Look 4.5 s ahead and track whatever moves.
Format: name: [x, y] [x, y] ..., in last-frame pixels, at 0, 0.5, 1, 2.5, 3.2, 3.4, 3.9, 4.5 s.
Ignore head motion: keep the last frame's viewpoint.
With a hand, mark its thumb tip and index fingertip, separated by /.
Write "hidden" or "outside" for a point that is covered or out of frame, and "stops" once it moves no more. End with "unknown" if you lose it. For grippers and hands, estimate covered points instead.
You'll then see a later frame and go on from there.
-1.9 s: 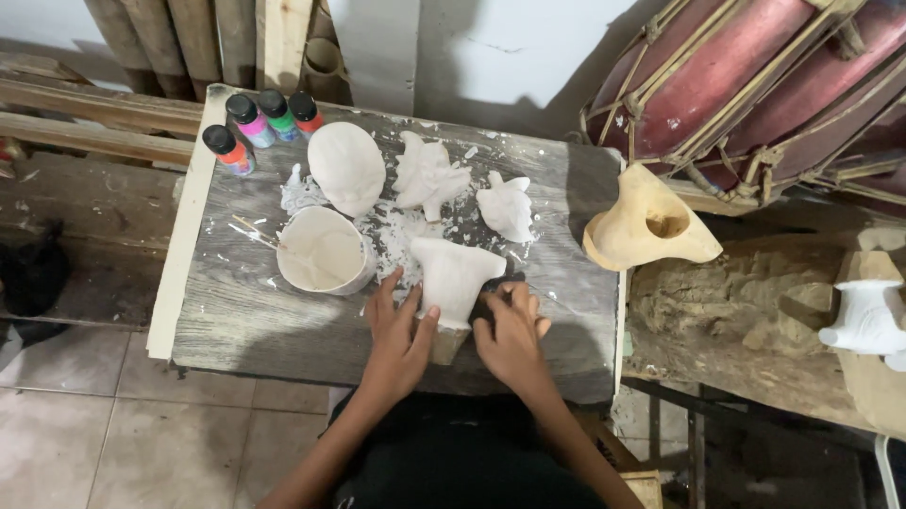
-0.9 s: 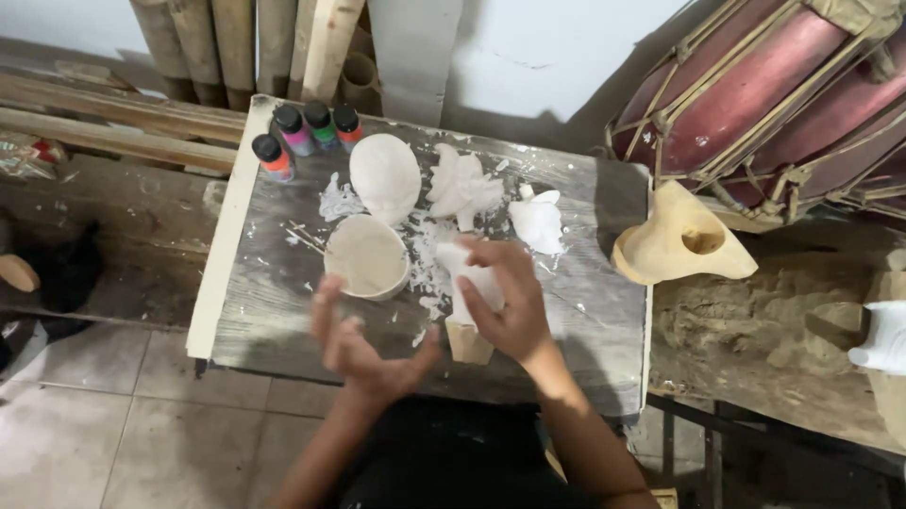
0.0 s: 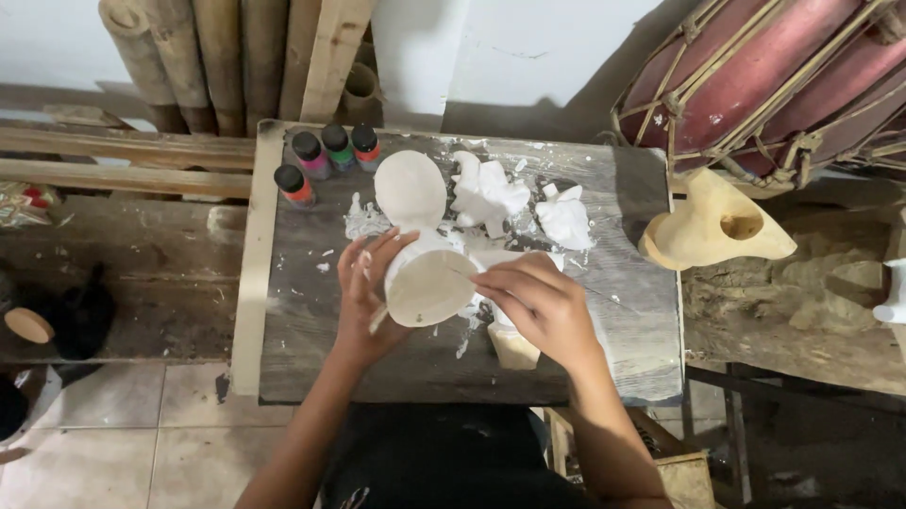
white paint cup: [428, 280] [459, 261] [458, 273] [445, 277] stops
thin blue paintbrush: [464, 276] [499, 278] [573, 277] [588, 293] [590, 266] [589, 297] [584, 250] [604, 265]
left hand: [444, 311]/[365, 249] [473, 281]/[415, 257] [480, 301]/[393, 225] [486, 320]/[421, 262] [486, 324]/[408, 264] [485, 322]/[421, 259] stops
right hand: [479, 286]/[474, 282] [513, 291]/[502, 288] [658, 274]/[638, 278] [641, 270]/[624, 274] [639, 248]/[620, 254] [642, 277]/[622, 281] [628, 225]/[609, 233] [657, 248]/[637, 253]

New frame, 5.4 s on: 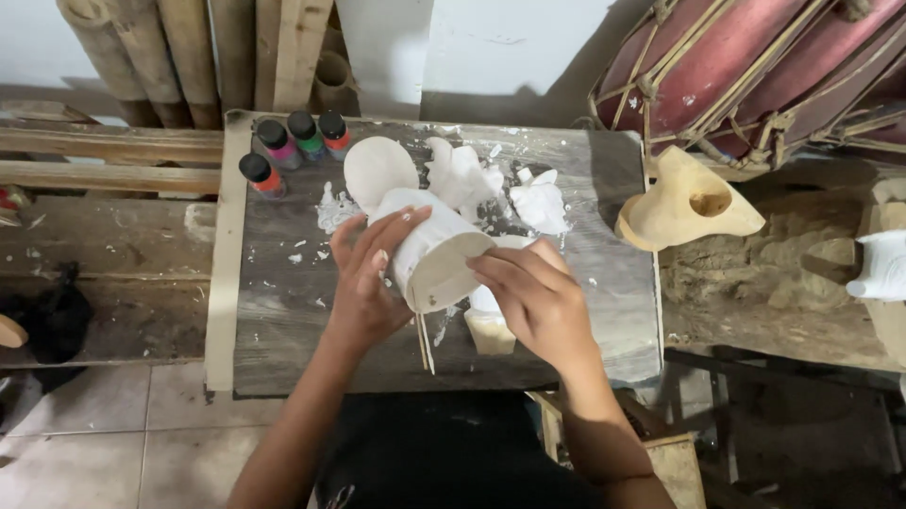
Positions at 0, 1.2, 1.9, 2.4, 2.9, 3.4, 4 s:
white paint cup: [432, 254] [421, 266] [416, 284] [418, 276] [415, 279] stops
thin blue paintbrush: hidden [559, 265] [562, 238] [556, 272] [556, 245] [552, 285] [549, 248]
left hand: [452, 276]/[388, 259] [439, 292]/[343, 233] [439, 313]/[354, 257] [445, 315]/[394, 253] [439, 323]/[389, 255] stops
right hand: [481, 267]/[471, 264] [613, 249]/[590, 260] [597, 224]/[574, 237] [612, 255]/[588, 266] [602, 232]/[579, 242] [607, 270]/[582, 279] [595, 236]/[573, 246]

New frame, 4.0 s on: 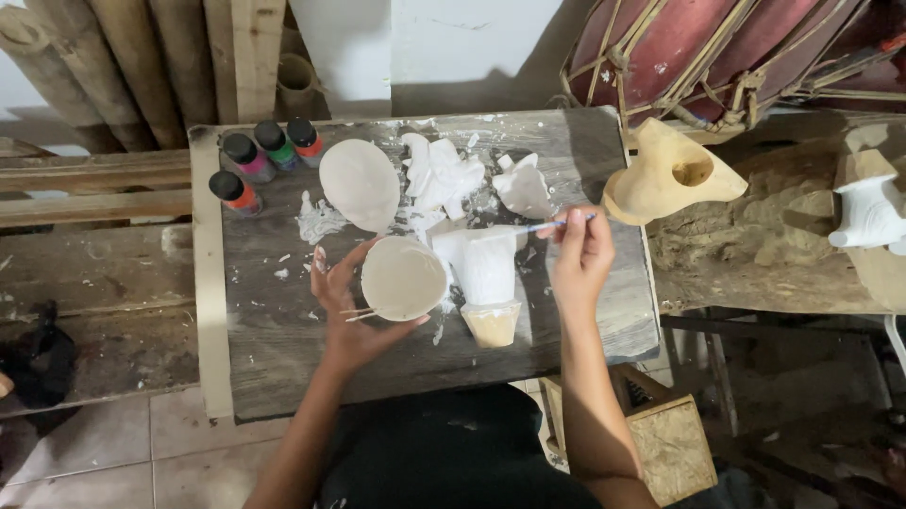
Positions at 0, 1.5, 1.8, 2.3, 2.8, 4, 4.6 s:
white paint cup: [403, 279] [403, 277] [403, 278] [403, 276] [402, 274] [416, 259] [415, 259]
thin blue paintbrush: [535, 228] [547, 232] [554, 251] [542, 269] [537, 265] [549, 238] [556, 240]
left hand: [426, 317]/[370, 251] [438, 316]/[357, 250] [431, 308]/[336, 253] [434, 316]/[376, 264] [439, 314]/[372, 261] [440, 289]/[384, 224] [433, 291]/[391, 229]
right hand: [580, 210]/[559, 222] [602, 208]/[578, 223] [608, 223]/[587, 237] [580, 242]/[565, 258] [573, 240]/[557, 257] [602, 212]/[580, 227] [602, 219]/[579, 232]

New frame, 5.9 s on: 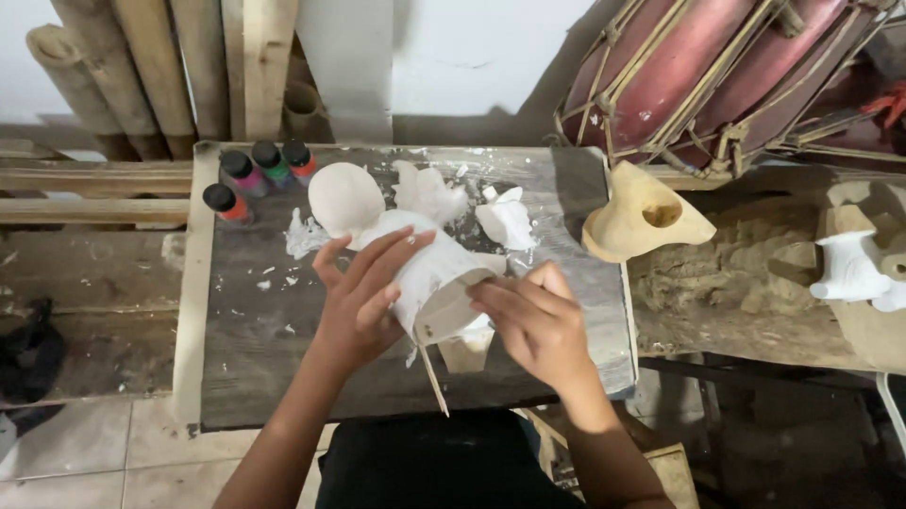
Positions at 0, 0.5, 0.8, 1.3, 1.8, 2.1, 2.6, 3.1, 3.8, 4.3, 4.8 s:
white paint cup: [432, 276] [441, 277] [414, 277] [385, 282] [375, 286] stops
thin blue paintbrush: hidden [514, 278] [544, 269] [533, 260] [528, 296] [524, 264] [521, 248] [532, 273] [506, 284] [514, 243] [492, 248]
left hand: [435, 287]/[405, 289] [447, 284]/[381, 251] [434, 301]/[339, 255] [417, 318]/[352, 268] [417, 333]/[339, 276] [418, 332]/[334, 277] [428, 344]/[319, 298] [443, 340]/[320, 325] [466, 341]/[354, 323] [465, 343]/[353, 331] [463, 343]/[350, 331]
right hand: [482, 299]/[473, 292] [556, 272]/[537, 281] [614, 252]/[587, 262] [573, 248]/[553, 255] [572, 279]/[553, 290] [562, 236]/[545, 250] [561, 229]/[542, 243] [576, 249]/[556, 263] [536, 289]/[524, 288] [548, 201]/[533, 222] [510, 238]/[503, 249]

